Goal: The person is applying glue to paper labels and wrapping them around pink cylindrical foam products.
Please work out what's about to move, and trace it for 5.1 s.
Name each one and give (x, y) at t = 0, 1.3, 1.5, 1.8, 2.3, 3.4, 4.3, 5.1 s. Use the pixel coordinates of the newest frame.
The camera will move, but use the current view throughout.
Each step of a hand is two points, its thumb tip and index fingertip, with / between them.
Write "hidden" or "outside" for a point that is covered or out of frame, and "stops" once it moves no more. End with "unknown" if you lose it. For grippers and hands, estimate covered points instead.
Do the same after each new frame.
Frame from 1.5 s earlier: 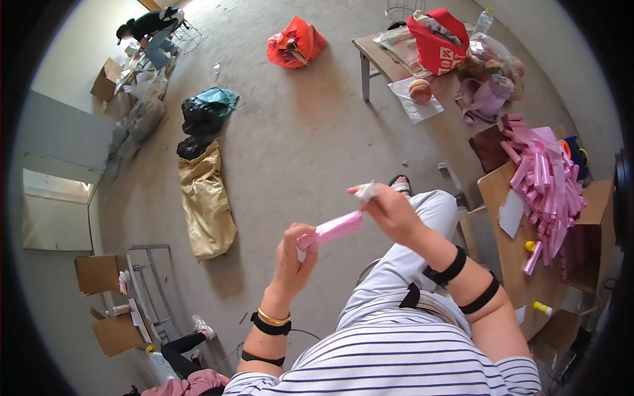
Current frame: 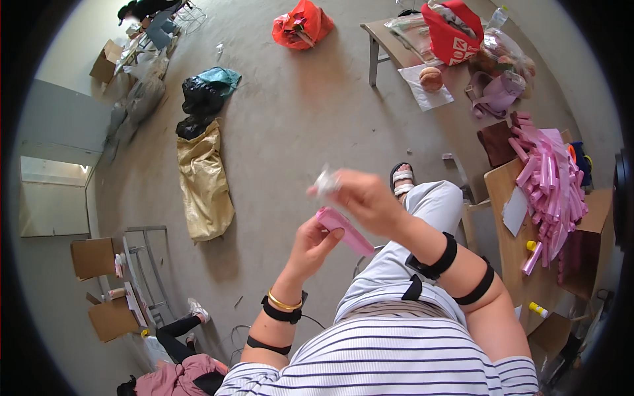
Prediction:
pink cylindrical roll: (345, 232) (457, 131) (460, 128) (459, 127) (466, 124) stops
crumpled white tissue: (325, 183) (482, 143) (488, 118) stops
pink cylindrical roll: (532, 257) (532, 257) (532, 257) (532, 257) (532, 257) (532, 257) (533, 276) (538, 335)
left hand: (340, 232)/(341, 223) (457, 131)/(453, 128) (459, 130)/(454, 129) (452, 138)/(441, 119) (513, 202)/(510, 188) (511, 285)/(507, 281) (522, 278)/(515, 277) (531, 323)/(533, 317)
right hand: (332, 193)/(322, 191) (484, 146)/(487, 143) (490, 137)/(489, 137) (488, 179)/(480, 180) (514, 222)/(523, 203) (508, 300)/(506, 301) (515, 285)/(517, 288) (526, 344)/(528, 340)

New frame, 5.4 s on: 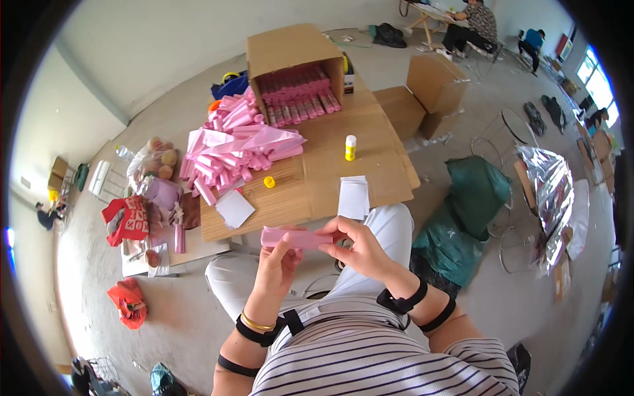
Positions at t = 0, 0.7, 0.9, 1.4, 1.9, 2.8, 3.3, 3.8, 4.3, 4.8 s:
pink cylindrical roll: (296, 239) (337, 226) (344, 229) (354, 235) (395, 203) (355, 197) (338, 213) (335, 211) (324, 223) (315, 225)
white-backed printed paper label: (353, 199) (353, 199) (353, 199) (353, 199) (353, 199) (346, 199) (334, 208) (329, 213) (321, 210) (314, 214)
left hand: (288, 234)/(294, 230) (319, 221)/(324, 222) (333, 232)/(331, 227) (337, 233)/(341, 236) (339, 219)/(339, 224) (339, 229)/(346, 204) (330, 232)/(330, 216) (326, 234)/(328, 216) (321, 227)/(324, 218) (310, 227)/(315, 221)
right hand: (324, 249)/(321, 234) (357, 238)/(354, 228) (363, 237)/(357, 232) (374, 245)/(369, 228) (410, 216)/(407, 211) (379, 206)/(370, 206) (365, 217)/(357, 211) (363, 223)/(360, 206) (355, 232)/(351, 216) (349, 233)/(344, 215)

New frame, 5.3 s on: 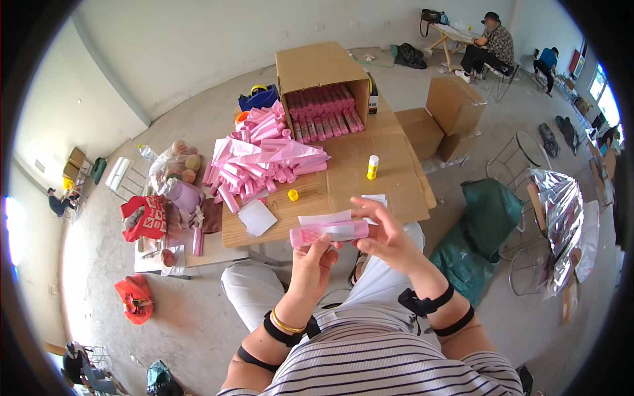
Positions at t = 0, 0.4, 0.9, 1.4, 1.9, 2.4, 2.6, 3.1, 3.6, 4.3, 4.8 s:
pink cylindrical roll: (329, 234) (335, 240) (327, 249) (316, 257) (312, 259) (308, 265) (310, 267) (315, 269) (310, 266) (310, 262) (304, 252)
white-backed printed paper label: (327, 227) (331, 237) (327, 249) (315, 256) (311, 259) (307, 265) (309, 267) (314, 269) (309, 268) (309, 262) (303, 251)
left hand: (325, 235)/(327, 230) (317, 246)/(318, 238) (312, 249)/(316, 246) (302, 255)/(304, 252) (295, 258)/(297, 255) (292, 268)/(295, 264) (296, 273)/(297, 266) (308, 278)/(306, 268) (301, 275)/(299, 266) (298, 269)/(288, 258) (287, 252)/(259, 216)
right hand: (356, 243)/(355, 211) (350, 241)/(347, 230) (343, 243)/(335, 241) (331, 252)/(324, 249) (327, 254)/(318, 251) (329, 263)/(316, 262) (332, 265)/(317, 264) (331, 275)/(324, 263) (324, 273)/(318, 258) (323, 265)/(316, 252) (319, 257)/(326, 244)

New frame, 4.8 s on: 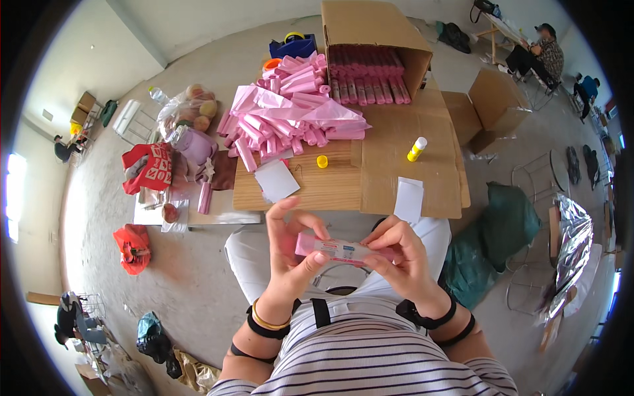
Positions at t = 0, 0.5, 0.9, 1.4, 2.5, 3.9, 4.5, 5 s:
pink cylindrical roll: (345, 250) (338, 195) (332, 194) (342, 203) (299, 204) (352, 92) stops
white-backed printed paper label: (345, 250) (338, 195) (332, 194) (342, 203) (299, 204) (352, 92) stops
yellow glue stick: (416, 149) (416, 149) (417, 152) (386, 182) (418, 183) (437, 183) (395, 153) (348, 168)
left hand: (329, 255)/(294, 197) (324, 189)/(315, 173) (319, 180)/(347, 184) (324, 191)/(356, 193) (271, 207)/(285, 192) (367, 107)/(364, 100) (306, 212)/(305, 208) (282, 175)/(273, 167)
right hand: (362, 262)/(374, 247) (353, 212)/(368, 210) (415, 156)/(427, 147) (375, 203)/(377, 182) (401, 190)/(408, 175) (424, 192)/(428, 187) (383, 166)/(390, 160) (344, 180)/(349, 167)

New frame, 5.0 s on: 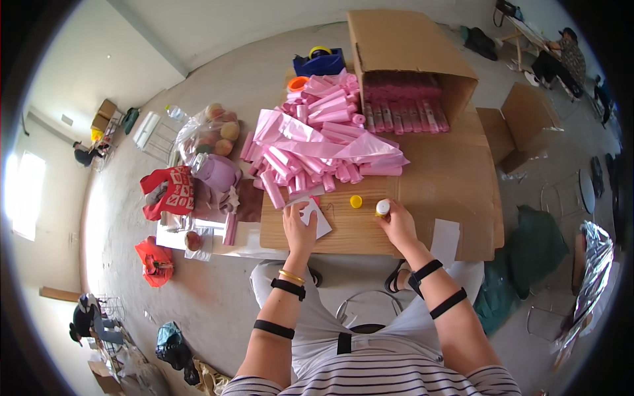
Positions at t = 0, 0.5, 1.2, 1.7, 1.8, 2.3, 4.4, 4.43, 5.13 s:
pink cylindrical roll: (272, 189) (268, 187) (355, 317) (404, 352) (410, 355) (421, 340) (433, 305) (434, 305) (430, 320)
left hand: (311, 213)/(302, 204) (277, 191)/(268, 195) (336, 305)/(341, 294) (387, 337)/(384, 323) (391, 336)/(389, 325) (415, 328)/(405, 317) (428, 310)/(430, 290) (429, 310)/(431, 290) (424, 331)/(424, 317)
right hand: (377, 220)/(383, 206) (401, 251)/(405, 240) (370, 319)/(371, 297) (416, 341)/(417, 326) (426, 341)/(425, 329) (451, 301)/(439, 311) (442, 287)/(441, 288) (443, 287)/(443, 287) (442, 302)/(441, 304)

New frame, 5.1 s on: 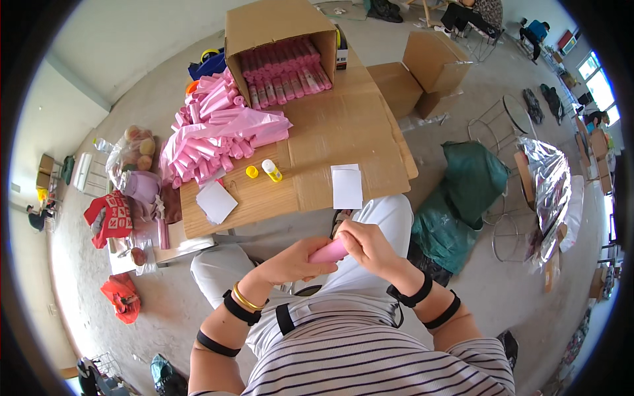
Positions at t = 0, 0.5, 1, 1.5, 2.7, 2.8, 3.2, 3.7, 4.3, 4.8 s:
pink cylindrical roll: (329, 252) (339, 258) (394, 203) (383, 193) (303, 229) (303, 230) (298, 238) (307, 244) (309, 250) (313, 244)
white-backed printed paper label: (347, 188) (347, 188) (347, 188) (344, 182) (306, 211) (305, 215) (291, 234) (302, 248) (307, 255) (308, 245)
left hand: (337, 270)/(336, 257) (335, 275)/(344, 269) (340, 215)/(339, 218) (341, 192)/(339, 188) (312, 241)/(310, 226) (312, 241)/(310, 227) (308, 241)/(302, 230) (314, 241)/(308, 233) (311, 253)/(311, 243) (318, 245)/(314, 236)
right hand: (340, 233)/(344, 237) (349, 265)/(346, 250) (409, 210)/(407, 205) (400, 201)/(393, 194) (337, 227)/(322, 219) (336, 229)/(320, 221) (332, 253)/(324, 234) (342, 257)/(339, 231) (346, 256)/(336, 234) (347, 255)/(341, 232)

